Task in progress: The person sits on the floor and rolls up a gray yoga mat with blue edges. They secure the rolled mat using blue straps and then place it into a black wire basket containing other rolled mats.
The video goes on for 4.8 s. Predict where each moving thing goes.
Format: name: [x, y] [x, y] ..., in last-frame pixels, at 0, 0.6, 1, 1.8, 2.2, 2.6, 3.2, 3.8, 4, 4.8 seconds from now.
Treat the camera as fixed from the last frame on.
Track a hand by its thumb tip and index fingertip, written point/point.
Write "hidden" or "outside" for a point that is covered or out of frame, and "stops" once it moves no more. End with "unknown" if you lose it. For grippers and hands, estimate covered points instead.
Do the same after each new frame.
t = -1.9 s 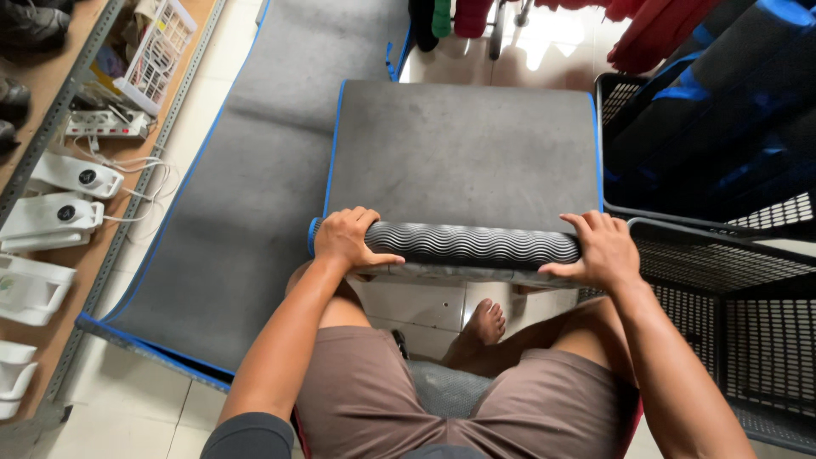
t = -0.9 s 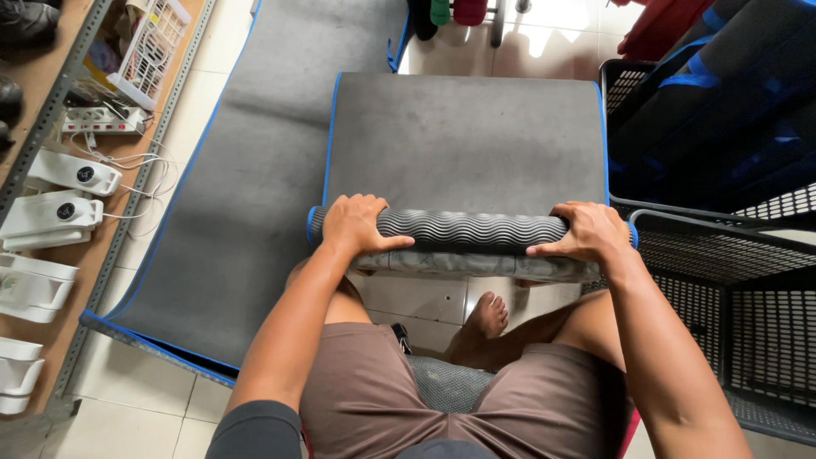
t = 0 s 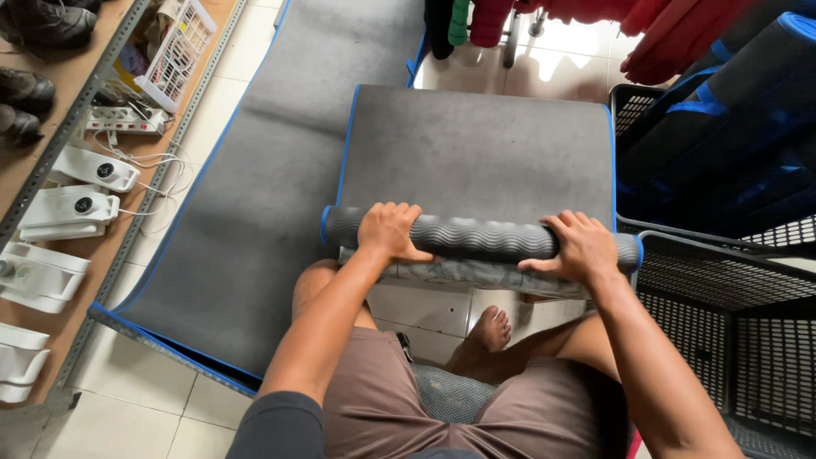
left hand: [432, 260]/[414, 218] [437, 267]/[423, 221] [438, 262]/[426, 217] [457, 256]/[425, 232] [450, 271]/[429, 230] [447, 270]/[433, 225] [455, 267]/[436, 222] [454, 269]/[437, 222] [458, 268]/[435, 220] [465, 269]/[444, 219]
right hand: [526, 265]/[542, 222] [521, 270]/[534, 233] [517, 274]/[536, 228] [516, 275]/[526, 243] [516, 279]/[532, 232] [512, 272]/[525, 235] [508, 271]/[524, 236] [508, 274]/[526, 236] [506, 272]/[533, 228] [507, 279]/[531, 235]

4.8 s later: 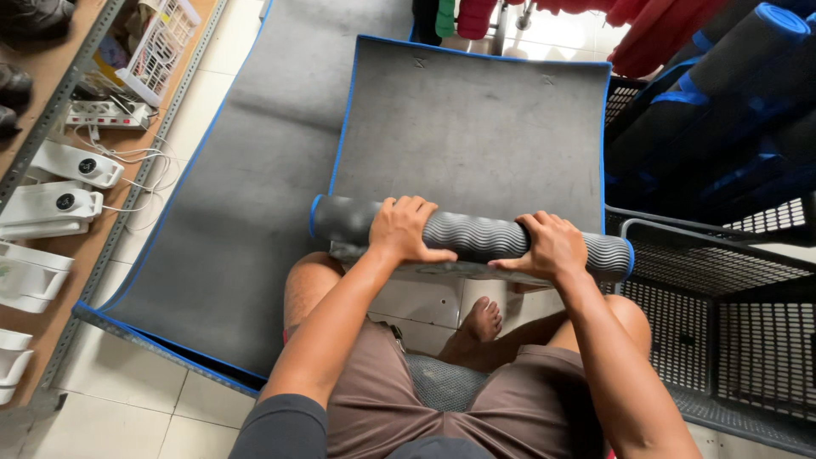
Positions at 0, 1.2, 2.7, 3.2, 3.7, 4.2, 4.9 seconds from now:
gray yoga mat with blue edges: [472, 235] [473, 233] [470, 235] [467, 233] [465, 232] [465, 236] [463, 220]
left hand: [455, 258]/[434, 209] [446, 256]/[439, 206] [449, 264]/[440, 213] [451, 263]/[440, 212] [418, 260]/[411, 207] [419, 262]/[419, 205] [429, 249]/[422, 194]
right hand: [496, 267]/[519, 224] [512, 270]/[520, 223] [503, 269]/[520, 218] [500, 266]/[517, 214] [503, 263]/[509, 224] [505, 274]/[511, 218] [506, 256]/[513, 202]

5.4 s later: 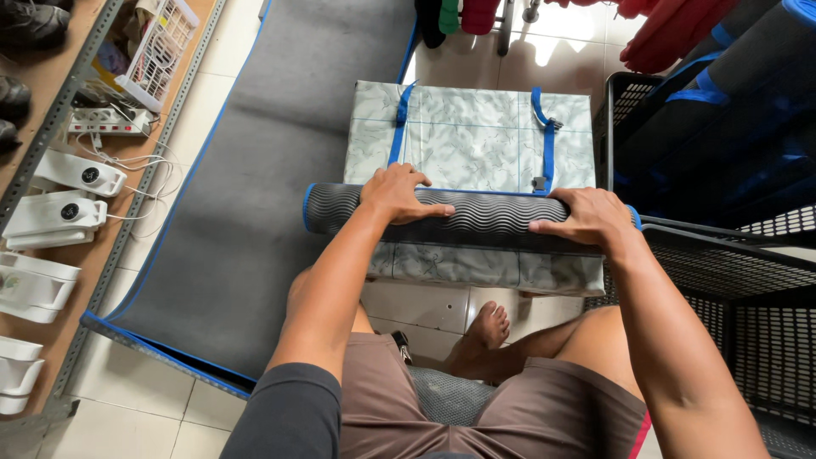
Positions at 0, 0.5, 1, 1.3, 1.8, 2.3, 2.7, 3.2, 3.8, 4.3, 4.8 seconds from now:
gray yoga mat with blue edges: [472, 218] [473, 215] [471, 250] [472, 264] [465, 266] [468, 272] [468, 271] [471, 269] [505, 289] [475, 251] [469, 258]
blue buckle strap: [549, 143] [549, 143] [549, 143] [549, 143] [549, 143] [549, 143] [549, 143] [549, 143] [567, 268] [576, 295] [585, 289]
left hand: [454, 210]/[428, 186] [452, 206]/[421, 194] [450, 272]/[419, 225] [454, 293]/[432, 236] [521, 298]/[546, 237] [522, 300]/[551, 247] [532, 300]/[574, 242] [520, 289]/[572, 251] [538, 332]/[592, 272] [528, 281]/[561, 215] [530, 292]/[566, 242]
right hand: [531, 226]/[548, 204] [533, 198]/[558, 198] [546, 287]/[568, 231] [538, 300]/[572, 255] [546, 307]/[577, 267] [559, 268]/[579, 268] [554, 303]/[563, 283] [564, 306]/[569, 292] [581, 284]/[585, 261] [555, 308]/[573, 280] [563, 299]/[574, 278]

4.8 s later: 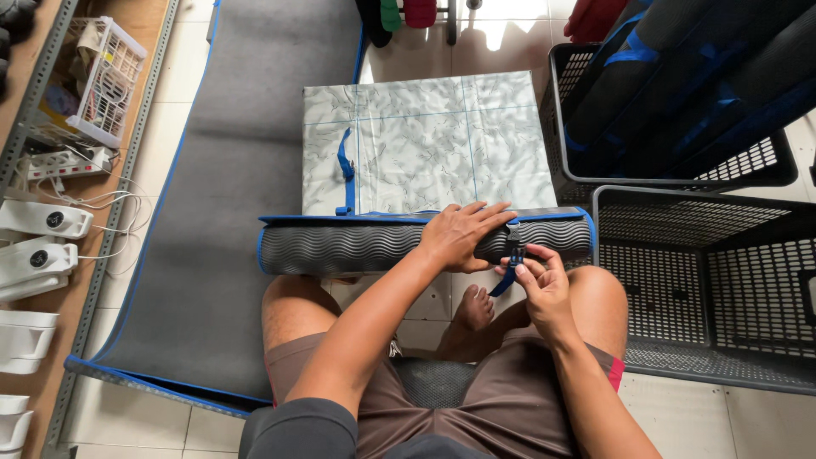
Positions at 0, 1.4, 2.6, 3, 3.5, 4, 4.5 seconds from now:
left hand: [488, 266]/[514, 212] [488, 265]/[516, 221] [488, 266]/[518, 222] [489, 261]/[516, 218] [487, 260]/[508, 215] [487, 274]/[499, 211] [324, 291]/[312, 232]
right hand: [519, 268]/[528, 246] [521, 259]/[525, 250] [518, 254]/[529, 254] [512, 252]/[525, 248] [512, 269]/[520, 265] [484, 272]/[492, 207] [475, 281]/[478, 223]

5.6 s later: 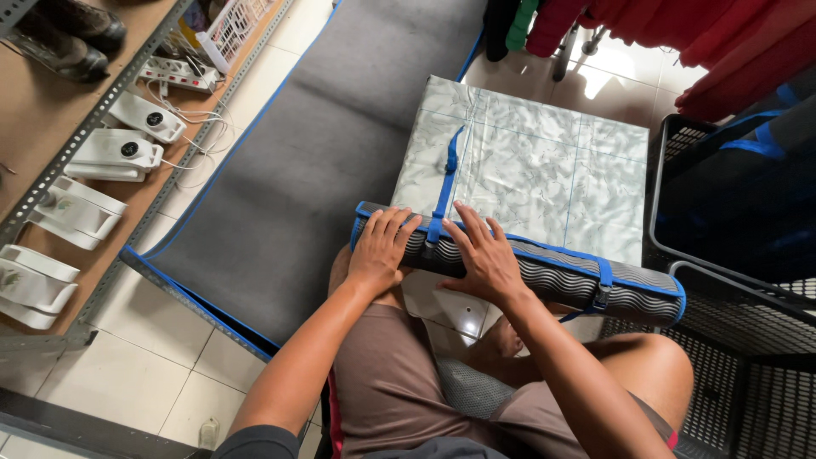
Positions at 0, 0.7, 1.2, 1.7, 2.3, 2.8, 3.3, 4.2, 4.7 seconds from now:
gray yoga mat with blue edges: [513, 266] [539, 283] [569, 227] [549, 253] stops
blue buckle strap: [447, 185] [447, 185] [452, 267] [443, 259] [449, 243] [452, 236] [452, 239] [457, 242] [460, 237]
left hand: [396, 267]/[418, 216] [470, 262]/[466, 217] [466, 261]/[478, 276] [443, 261]/[452, 254] [454, 239]/[449, 232] [461, 231]/[450, 233] [463, 217]/[454, 225] [461, 244]/[450, 245] [464, 243]/[452, 243]
right hand: [442, 285]/[442, 220] [469, 308]/[458, 262] [530, 253]/[560, 175] [477, 264]/[465, 206] [477, 264]/[464, 207] [476, 264]/[465, 208] [478, 262]/[466, 206] [479, 263]/[465, 213] [476, 264]/[467, 214]

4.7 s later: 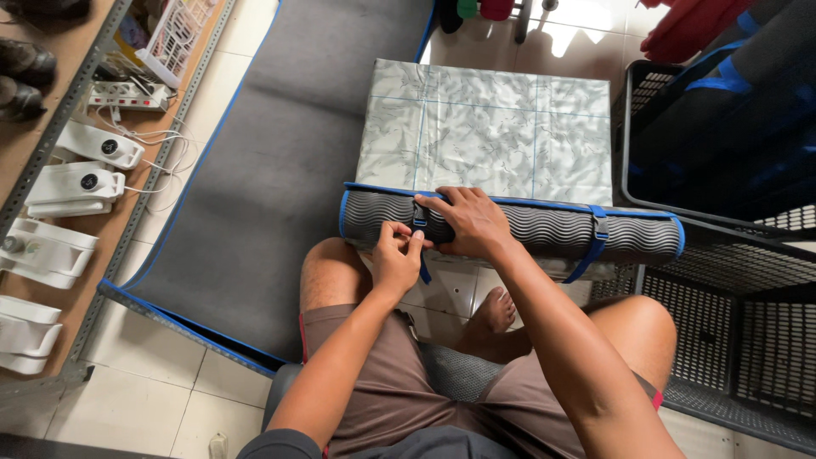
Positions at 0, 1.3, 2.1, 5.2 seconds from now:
gray yoga mat with blue edges: [510, 226] [512, 226] [513, 225] [797, 129]
left hand: [421, 232]/[410, 233] [426, 228]/[420, 194] [431, 227]/[424, 193] unknown
right hand: [438, 250]/[422, 201] [440, 249]/[424, 200] [577, 236]/[604, 187] [712, 161]/[768, 173]

